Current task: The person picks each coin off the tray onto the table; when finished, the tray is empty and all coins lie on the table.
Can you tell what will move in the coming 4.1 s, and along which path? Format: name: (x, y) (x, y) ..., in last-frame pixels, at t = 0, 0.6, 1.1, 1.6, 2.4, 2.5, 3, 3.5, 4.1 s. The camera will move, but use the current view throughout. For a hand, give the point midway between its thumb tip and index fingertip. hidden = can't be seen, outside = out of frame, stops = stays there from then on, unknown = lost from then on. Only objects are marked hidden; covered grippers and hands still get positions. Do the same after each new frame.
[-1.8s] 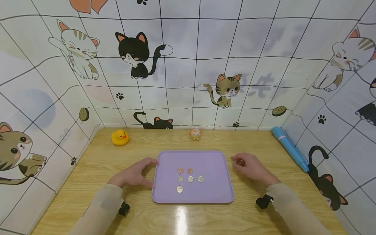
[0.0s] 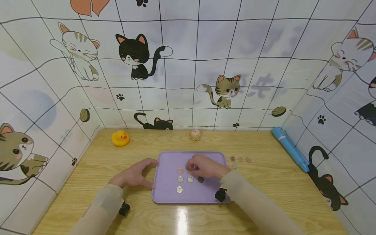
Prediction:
copper coin: (190, 171) (190, 171) (190, 171) (190, 171) (191, 171) (193, 171) (203, 167) (217, 161) (233, 163)
right hand: (191, 172) (190, 172) (191, 172) (191, 172) (194, 171) (195, 171) (204, 168) (218, 162) (233, 163)

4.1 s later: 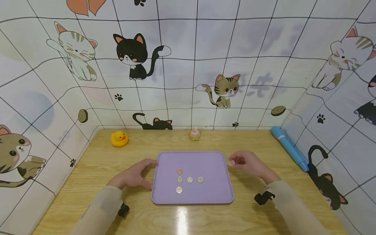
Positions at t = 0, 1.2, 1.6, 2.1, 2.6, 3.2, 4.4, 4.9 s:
copper coin: (232, 163) (242, 167) (242, 167) (241, 166) (241, 167) hidden (241, 166) (241, 166)
right hand: (232, 163) (244, 169) (244, 169) (243, 167) (243, 167) (237, 162) (196, 166) (184, 169)

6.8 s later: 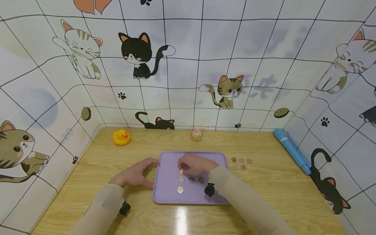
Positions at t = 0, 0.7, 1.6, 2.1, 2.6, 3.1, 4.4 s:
copper coin: (182, 171) (182, 171) (193, 169) (206, 168) (223, 164) (241, 165) (251, 167)
right hand: (184, 173) (184, 172) (194, 170) (208, 168) (225, 165) (242, 165) (254, 167)

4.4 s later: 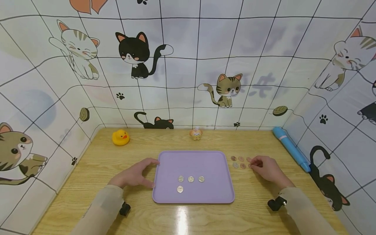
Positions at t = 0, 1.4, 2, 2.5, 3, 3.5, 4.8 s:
silver coin: (201, 179) (201, 179) (201, 179) (202, 179) (202, 179) (201, 179) (216, 170)
right hand: (253, 166) (221, 169) (207, 177) (204, 180) (204, 180) (204, 180) (217, 171)

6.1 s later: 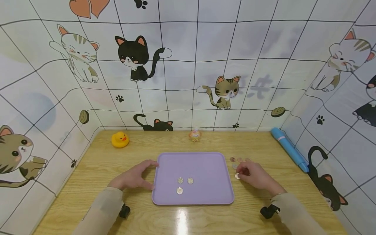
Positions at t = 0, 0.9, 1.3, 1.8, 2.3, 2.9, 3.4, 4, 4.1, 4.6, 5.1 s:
right hand: (240, 175) (239, 175) (239, 174) (238, 171) (216, 174) (198, 180) (192, 181) stops

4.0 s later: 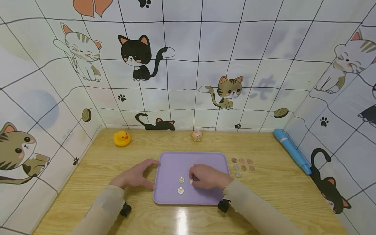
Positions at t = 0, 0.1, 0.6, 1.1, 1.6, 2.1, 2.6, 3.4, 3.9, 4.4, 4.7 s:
silver coin: (192, 181) (192, 181) (191, 181) (193, 181) (199, 179) (213, 173) (232, 171) (246, 177) stops
right hand: (194, 182) (194, 182) (195, 182) (195, 182) (201, 179) (215, 175) (234, 171) (249, 176) stops

